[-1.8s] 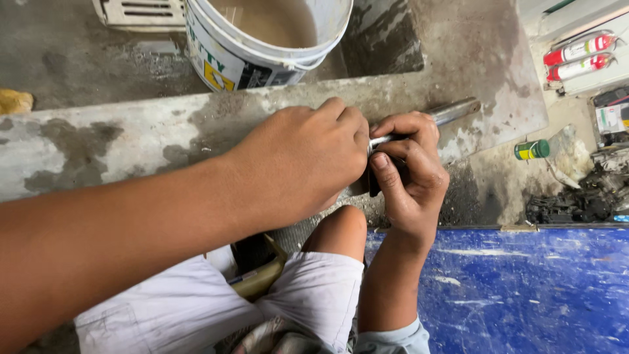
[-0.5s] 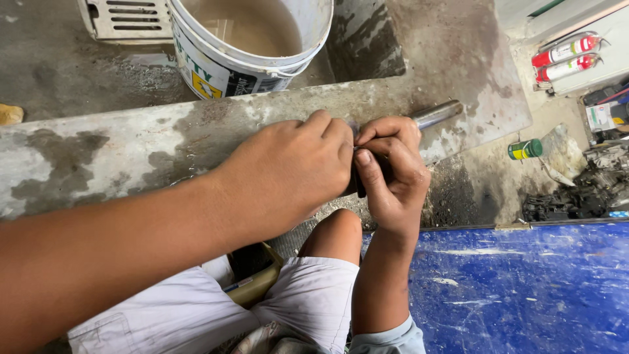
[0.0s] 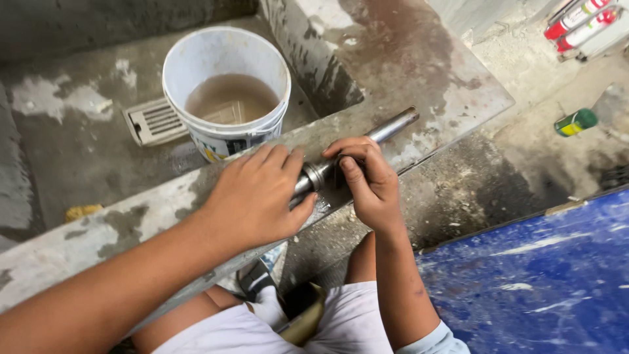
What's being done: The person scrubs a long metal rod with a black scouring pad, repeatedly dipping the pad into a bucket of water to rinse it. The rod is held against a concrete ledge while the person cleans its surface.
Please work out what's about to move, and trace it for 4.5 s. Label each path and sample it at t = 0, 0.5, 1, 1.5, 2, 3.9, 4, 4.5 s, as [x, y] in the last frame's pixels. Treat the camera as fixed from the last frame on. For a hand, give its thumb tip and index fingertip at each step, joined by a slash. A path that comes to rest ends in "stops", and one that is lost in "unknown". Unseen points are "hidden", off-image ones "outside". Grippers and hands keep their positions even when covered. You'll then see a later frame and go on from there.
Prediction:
black scouring pad: [344, 171] [333, 97] [273, 98] [238, 98] [213, 99] hidden [236, 116] [241, 42]
left hand: [312, 199]/[293, 160] [311, 206]/[291, 190] [313, 207]/[287, 187] [315, 207]/[287, 186] [311, 207]/[287, 187] [312, 203]/[284, 191] [312, 203]/[284, 191] [316, 205]/[295, 181]
right hand: [344, 160]/[340, 162] [325, 94]/[318, 90] [245, 113]/[241, 109] [247, 98]/[241, 98] [212, 108]/[204, 109] [213, 34]/[212, 19] [227, 92]/[231, 85] [239, 27]/[236, 10]

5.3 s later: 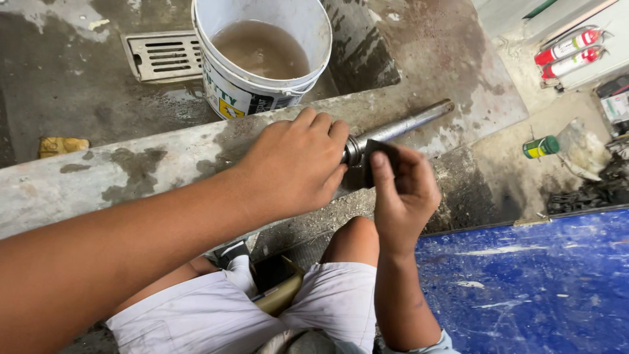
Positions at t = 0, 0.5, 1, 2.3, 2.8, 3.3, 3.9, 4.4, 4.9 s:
long metal rod with collar: [351, 150] [355, 149] [342, 153] [453, 80] [352, 122] [308, 141] [369, 143] [438, 124] [426, 119]
black scouring pad: [378, 160] [385, 166] [408, 134] [513, 175] hidden hidden [461, 94] [393, 164] [389, 158]
right hand: [378, 157]/[386, 147] [387, 158]/[391, 155] [410, 128]/[411, 124] [527, 182]/[503, 181] unknown

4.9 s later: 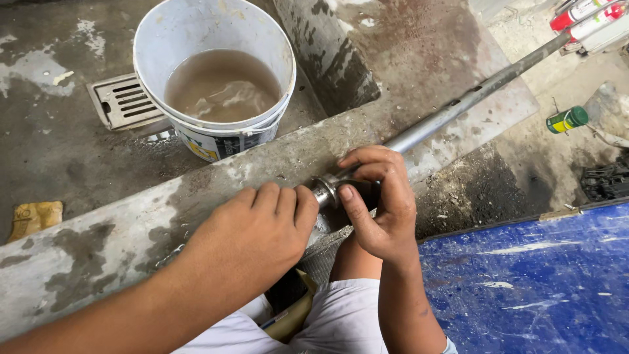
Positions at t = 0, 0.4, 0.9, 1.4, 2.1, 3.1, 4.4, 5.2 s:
long metal rod with collar: [403, 144] [387, 148] [386, 146] [388, 156] [380, 159] [382, 168] [377, 152] [374, 156]
black scouring pad: [364, 194] [347, 199] [345, 198] [345, 205] [339, 213] [323, 222] [333, 210] [323, 215]
left hand: [283, 228]/[288, 197] [275, 231]/[274, 200] [271, 217]/[265, 200] [296, 234]/[269, 218] [296, 234]/[276, 210] [285, 239]/[258, 216] [284, 221]/[257, 205] [279, 226]/[259, 205]
right hand: [341, 186]/[353, 180] [328, 191]/[336, 189] [325, 182]/[330, 178] [329, 195]/[337, 192] [326, 198]/[331, 198] [312, 211]/[319, 210] [311, 191]/[316, 188] [306, 199]/[313, 196]

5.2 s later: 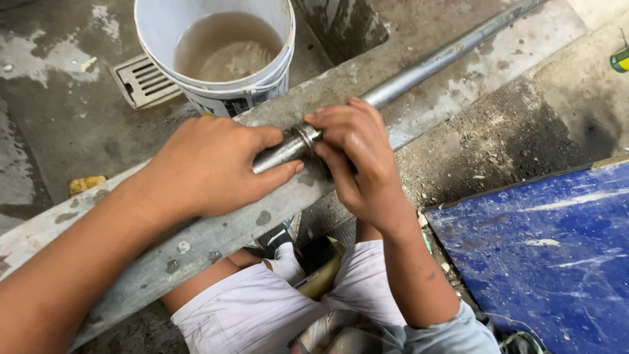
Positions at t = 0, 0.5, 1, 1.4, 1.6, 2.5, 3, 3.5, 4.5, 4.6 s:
long metal rod with collar: [383, 93] [388, 96] [381, 94] [374, 91] [375, 89] [380, 88] [379, 87] [374, 88] [382, 81] [384, 80]
black scouring pad: [332, 157] [369, 151] [347, 158] [348, 156] [348, 155] [344, 165] [346, 155] [348, 161] [345, 150] [346, 160]
left hand: [291, 173]/[273, 157] [298, 173]/[260, 167] [302, 171]/[261, 164] [305, 165]/[264, 161] [304, 165]/[262, 163] [303, 163]/[259, 161] [304, 162]/[262, 161] stops
right hand: [315, 143]/[321, 138] [355, 143]/[360, 134] [329, 145]/[337, 136] [327, 138]/[335, 136] [329, 138]/[336, 137] [325, 141]/[326, 141] stops

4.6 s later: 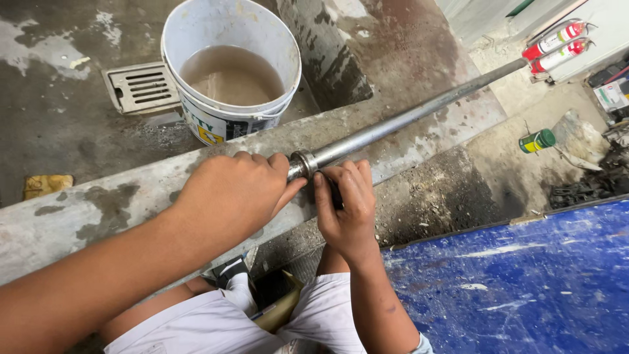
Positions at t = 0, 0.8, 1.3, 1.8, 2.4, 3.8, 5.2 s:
long metal rod with collar: [371, 134] [372, 131] [371, 132] [372, 131] [372, 135] [360, 141] [362, 139]
black scouring pad: [334, 193] [331, 191] [327, 182] [329, 193] [335, 198] [326, 190] [326, 182]
left hand: [298, 188]/[262, 182] [296, 183]/[260, 176] [295, 182]/[259, 173] [295, 182]/[261, 172] [292, 184]/[257, 171] [289, 187]/[243, 178] [290, 185]/[248, 179]

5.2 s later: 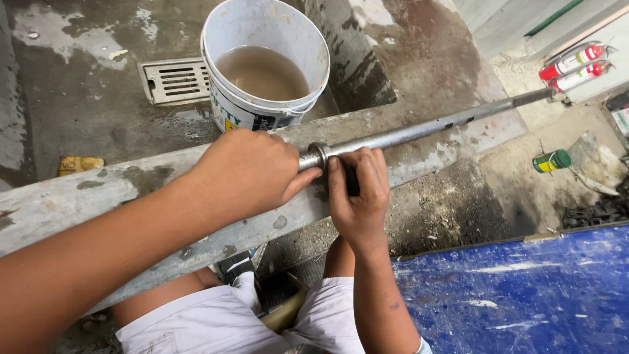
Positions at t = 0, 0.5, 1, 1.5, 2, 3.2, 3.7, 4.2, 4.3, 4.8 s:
black scouring pad: [350, 179] [347, 188] [351, 176] [349, 187] [352, 175] [356, 186] [349, 191] [349, 174] [352, 185] [348, 161]
left hand: [314, 180]/[273, 172] [313, 178]/[270, 174] [313, 177]/[269, 174] [313, 180]/[271, 176] [314, 179]/[269, 175] [310, 182]/[283, 168] [310, 190]/[281, 180] [313, 188]/[286, 170] stops
right hand: [335, 163]/[340, 164] [332, 166]/[338, 169] [335, 161]/[340, 162] [333, 165]/[338, 166] [339, 160]/[344, 159] [343, 171]/[350, 168] [331, 179]/[338, 175] [335, 161]/[340, 160] [338, 167]/[342, 168] [333, 158]/[340, 156]

